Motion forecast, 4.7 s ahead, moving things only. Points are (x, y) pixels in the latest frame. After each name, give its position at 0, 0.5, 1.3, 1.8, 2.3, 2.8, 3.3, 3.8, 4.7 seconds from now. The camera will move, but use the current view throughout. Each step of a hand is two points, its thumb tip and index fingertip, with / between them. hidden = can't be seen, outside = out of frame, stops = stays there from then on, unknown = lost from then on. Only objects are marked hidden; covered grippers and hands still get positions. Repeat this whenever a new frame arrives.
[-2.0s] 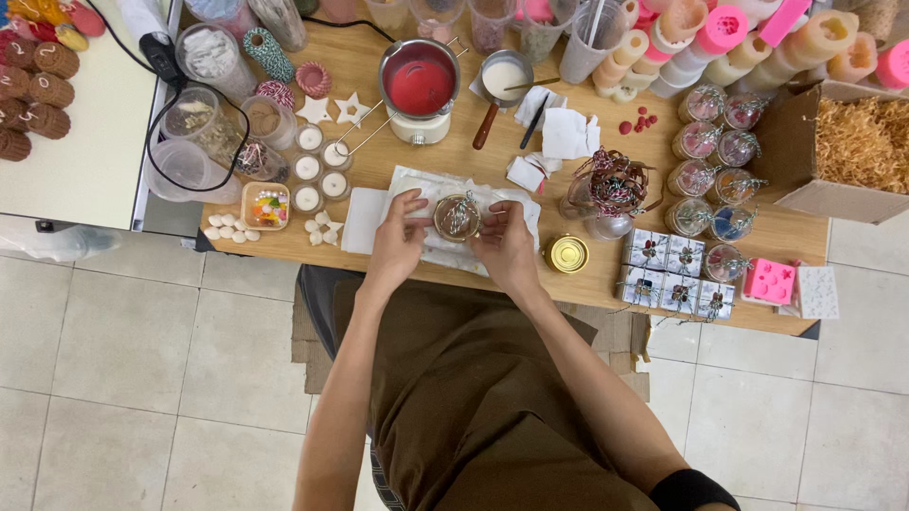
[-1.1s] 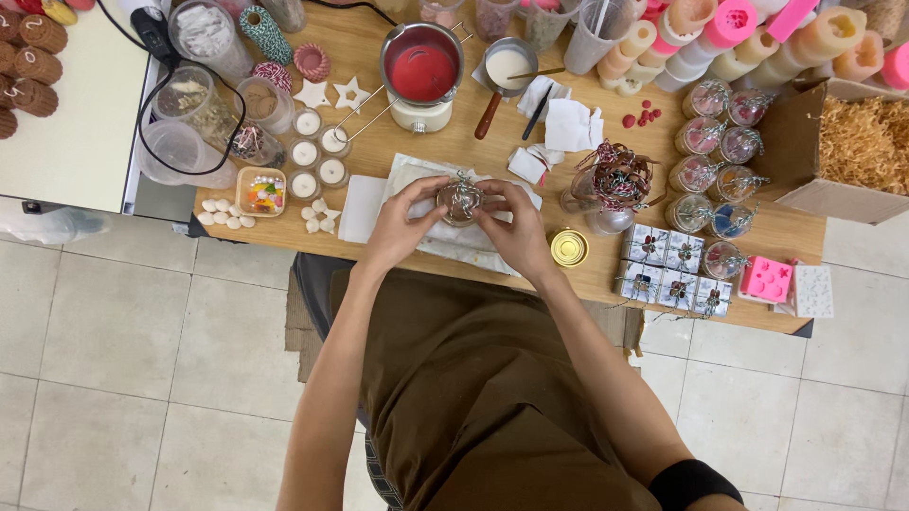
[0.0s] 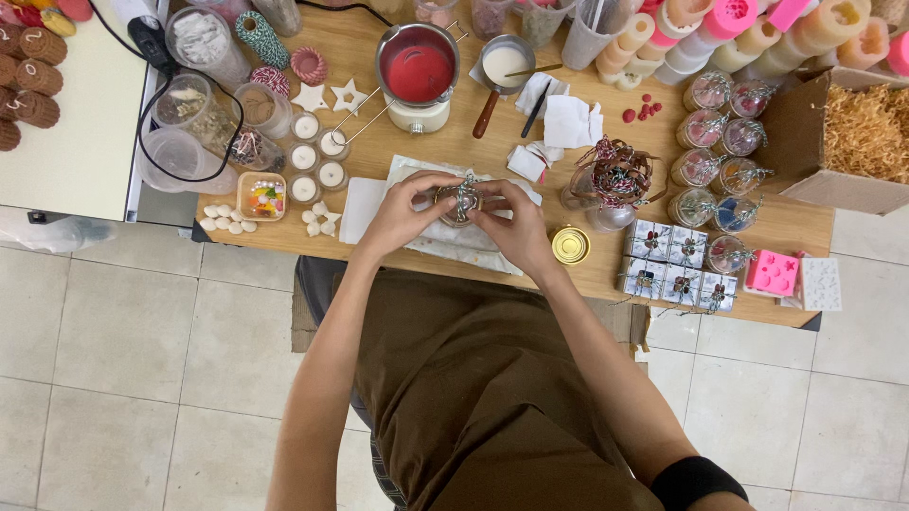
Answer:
left hand: (454, 204)/(459, 182) (458, 202)/(458, 182) (455, 195)/(460, 184) (458, 226)/(459, 177) (457, 224)/(457, 165) (453, 227)/(455, 178) (448, 202)/(453, 177) stops

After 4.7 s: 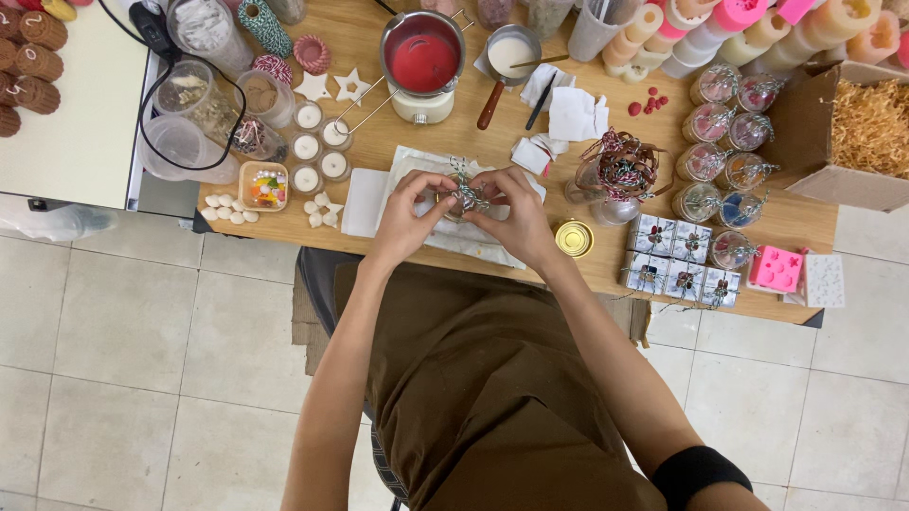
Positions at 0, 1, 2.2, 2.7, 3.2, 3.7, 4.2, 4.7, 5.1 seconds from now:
left hand: (454, 201)/(451, 188) (474, 218)/(442, 169) (476, 219)/(427, 161) (471, 224)/(430, 163) (462, 224)/(452, 170) (460, 225)/(453, 171) (464, 224)/(453, 169) (466, 223)/(452, 173) (462, 219)/(450, 177)
right hand: (468, 218)/(473, 183) (480, 224)/(488, 185) (484, 221)/(491, 179) (495, 218)/(499, 169) (502, 191)/(477, 165) (488, 174)/(462, 160) (491, 201)/(476, 166) (477, 218)/(464, 171) (479, 210)/(467, 174)

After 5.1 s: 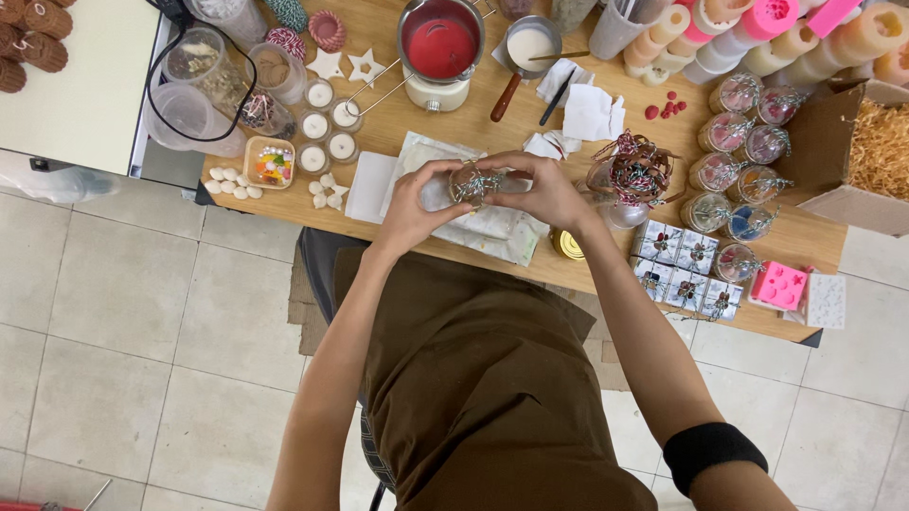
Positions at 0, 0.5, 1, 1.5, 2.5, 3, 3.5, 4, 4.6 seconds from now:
left hand: (470, 212)/(461, 168) (472, 210)/(461, 169) (473, 213)/(463, 171) (478, 228)/(454, 156) (480, 217)/(456, 155) (468, 205)/(455, 167) (451, 184)/(458, 165) (454, 188)/(463, 167) (465, 181)/(463, 170)

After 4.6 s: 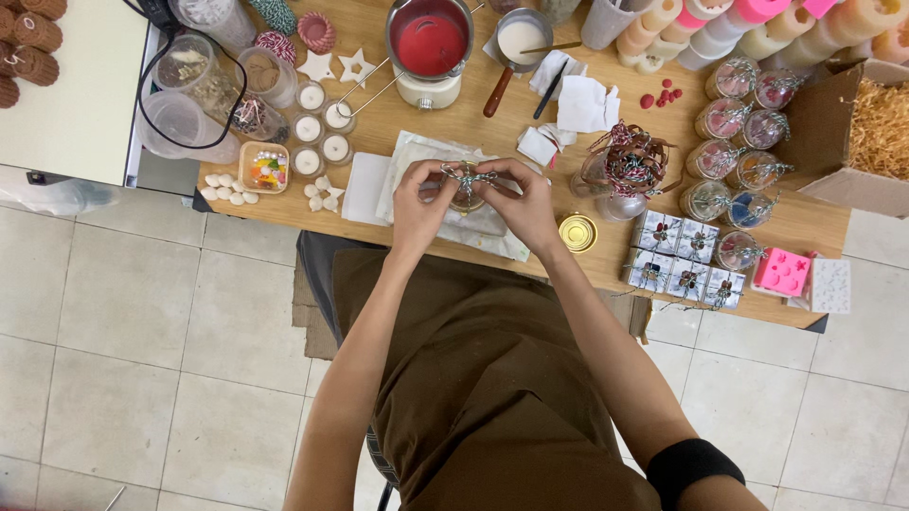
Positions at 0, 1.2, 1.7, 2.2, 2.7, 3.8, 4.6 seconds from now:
small glass jar with twine bow: (466, 187) (478, 191) (509, 198) (603, 298) (731, 262) (659, 175) (667, 179)
left hand: (456, 179)/(453, 168) (429, 201)/(407, 179) (440, 218)/(418, 192) (452, 227)/(431, 199) (473, 233)/(454, 199) (469, 227)/(448, 196) (468, 229)/(445, 196)
right hand: (476, 186)/(478, 171) (478, 226)/(464, 145) (496, 234)/(490, 156) (578, 330)/(583, 261) (691, 281)/(744, 235) (634, 205)/(652, 152) (650, 207)/(656, 143)

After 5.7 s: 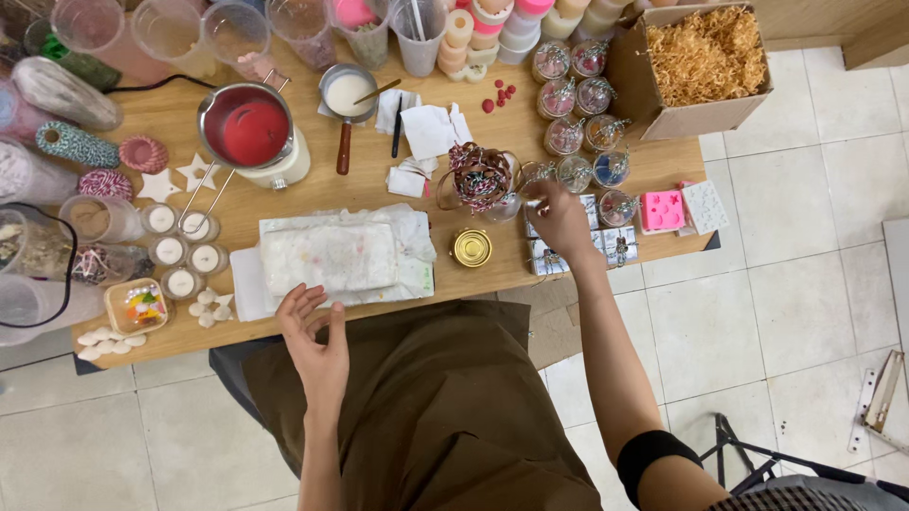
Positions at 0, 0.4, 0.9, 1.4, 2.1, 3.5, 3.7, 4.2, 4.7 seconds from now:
round gold metal lid: (472, 247) (472, 247) (461, 242) (463, 243) (470, 242) (338, 264) stops
left hand: (339, 306)/(304, 285) (358, 306)/(325, 284) (350, 319)/(318, 296) (347, 320)/(316, 298) (345, 320)/(314, 297) (338, 317)/(304, 296) (349, 320)/(333, 300) (455, 298)/(454, 286) (424, 295)/(426, 279)
right hand: (528, 207)/(528, 190) (451, 274)/(475, 216) (455, 260)/(466, 217) (459, 262)/(469, 205) (451, 266)/(470, 218) (345, 294)/(296, 230) (395, 252)/(377, 203) (713, 96)/(763, 56) (685, 95)/(708, 95)

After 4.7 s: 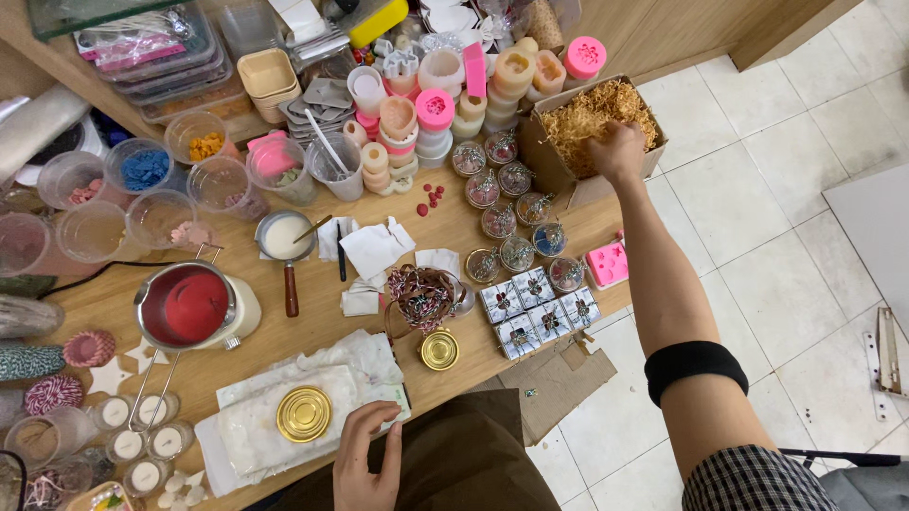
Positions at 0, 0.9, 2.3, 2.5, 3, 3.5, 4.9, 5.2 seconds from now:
clump of tan shredded paper: (608, 138) (657, 72) (611, 28) (424, 279) (332, 406) (308, 444) hidden hidden
left hand: (396, 425)/(392, 409) (390, 423)/(387, 406) (355, 342)/(366, 299) (321, 320)/(369, 287) (275, 393)/(302, 337) (285, 420)/(282, 362) (299, 458)/(278, 393) (267, 450)/(281, 386)
right hand: (585, 145)/(605, 138) (671, 64)/(658, 64) (594, 59)/(547, 41) (445, 265)/(384, 270) (346, 396)/(300, 368) (267, 502)/(253, 431) (284, 459)/(224, 438) outside

